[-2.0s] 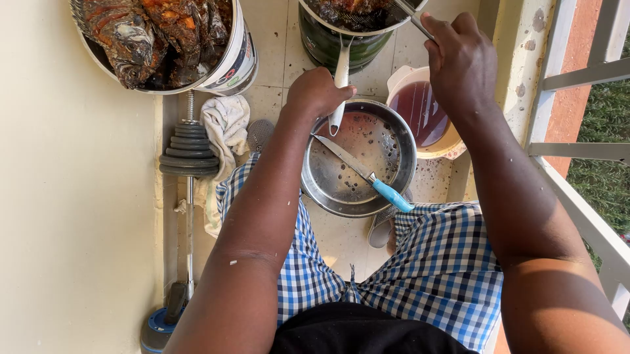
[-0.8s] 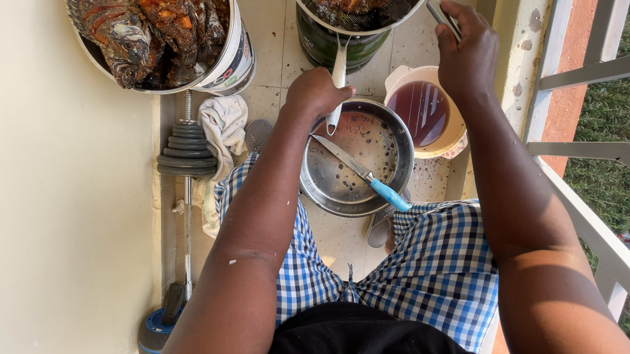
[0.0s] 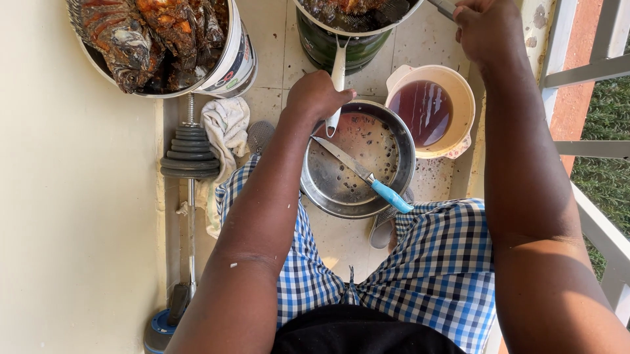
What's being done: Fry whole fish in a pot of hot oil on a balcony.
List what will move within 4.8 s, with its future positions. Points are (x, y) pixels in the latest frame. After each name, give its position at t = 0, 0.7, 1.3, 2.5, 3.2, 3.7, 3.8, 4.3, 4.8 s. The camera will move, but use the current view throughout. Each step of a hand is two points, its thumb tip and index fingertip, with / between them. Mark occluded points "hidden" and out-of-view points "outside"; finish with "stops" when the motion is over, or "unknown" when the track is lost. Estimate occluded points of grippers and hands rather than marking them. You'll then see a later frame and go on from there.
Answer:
long metal slotted spoon: (439, 7) (446, 5) (405, 21) (390, 31) (413, 11) outside outside (420, 7) (438, 8)
whole frying fish: (352, 7) (349, 8) outside outside outside outside outside outside (346, 1)
right hand: (457, 7)/(455, 15) (448, 12)/(451, 4) (432, 56)/(437, 37) (401, 84)/(412, 83) (419, 51)/(432, 41) outside (380, 5)/outside (415, 22)/outside (433, 18)/(440, 8)

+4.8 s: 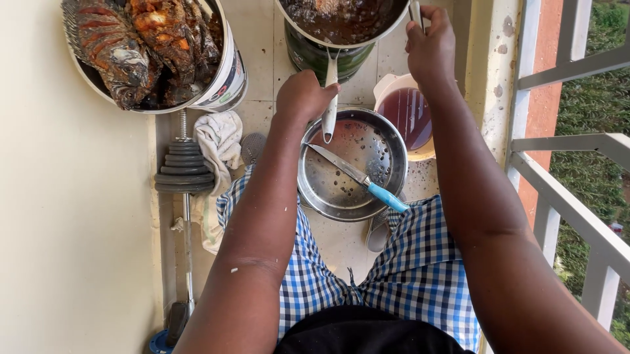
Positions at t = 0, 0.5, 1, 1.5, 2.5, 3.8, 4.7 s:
long metal slotted spoon: (414, 12) (408, 15) (407, 16) (401, 21) (421, 17) (402, 26) (376, 17)
right hand: (410, 22)/(416, 12) (405, 25)/(415, 11) (403, 25)/(413, 12) (403, 37)/(405, 26) (416, 25)/(422, 15) (415, 56)/(424, 34) (373, 25)/(384, 15)

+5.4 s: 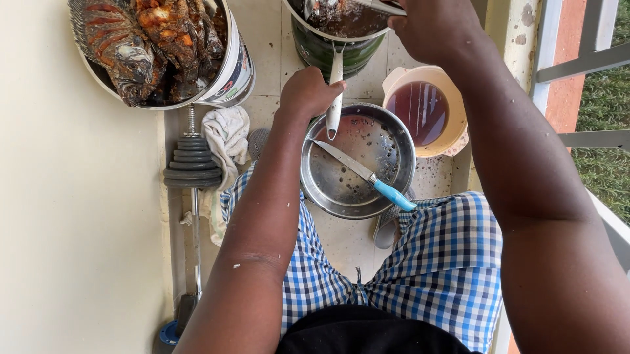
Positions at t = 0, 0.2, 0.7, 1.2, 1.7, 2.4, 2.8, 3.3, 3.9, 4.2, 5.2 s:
long metal slotted spoon: (374, 6) (373, 10) (438, 10) (420, 9) (414, 10) (420, 14) (424, 16) (425, 21) (416, 16) (423, 19) (417, 8)
right hand: (390, 21)/(397, 2) (386, 28)/(386, 2) (434, 15)/(435, 6) (411, 8)/(416, 16) (407, 8)/(413, 10) (414, 11)/(415, 28) (413, 9)/(411, 18) (420, 36)/(428, 11) (414, 29)/(412, 13) (404, 8)/(414, 16) outside/(424, 12)

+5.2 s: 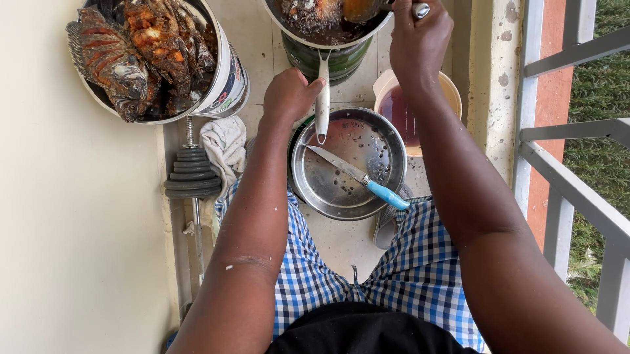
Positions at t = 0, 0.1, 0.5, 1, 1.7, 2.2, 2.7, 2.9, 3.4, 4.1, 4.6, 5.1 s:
long metal slotted spoon: (390, 7) (390, 5) (391, 14) (385, 7) (392, 7) (391, 6) (392, 9) (390, 6) (390, 11) (392, 9) (346, 10) (392, 13)
right hand: outside/(398, 10) outside/(396, 9) (385, 2)/(389, 7) outside/(394, 14) outside/(406, 18) outside/(402, 9) outside/(396, 13) outside/(402, 7) outside/(397, 15) outside/(411, 11) outside/(406, 23) (390, 4)/(395, 15)

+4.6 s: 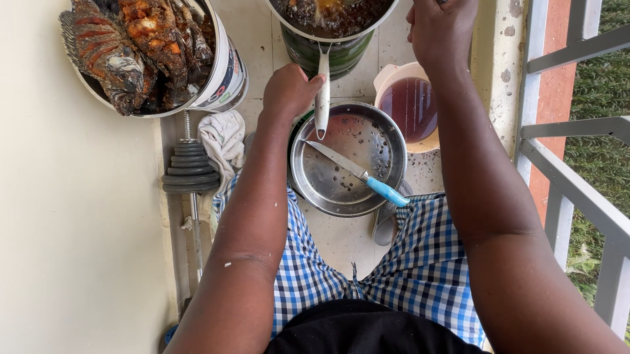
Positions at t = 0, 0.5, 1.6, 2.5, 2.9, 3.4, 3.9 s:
long metal slotted spoon: (349, 3) (397, 6) (440, 1) (371, 3) (371, 5) (355, 6) (416, 9)
right hand: outside/(411, 16) outside/(400, 8) outside/(411, 12) outside/(410, 11) outside/(414, 6) outside/(418, 12) outside/(408, 5)

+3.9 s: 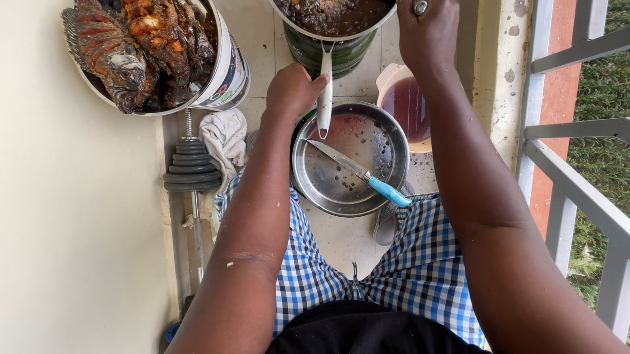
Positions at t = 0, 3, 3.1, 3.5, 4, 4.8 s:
long metal slotted spoon: (418, 7) hidden (394, 9) (391, 24) (398, 18) (411, 5)

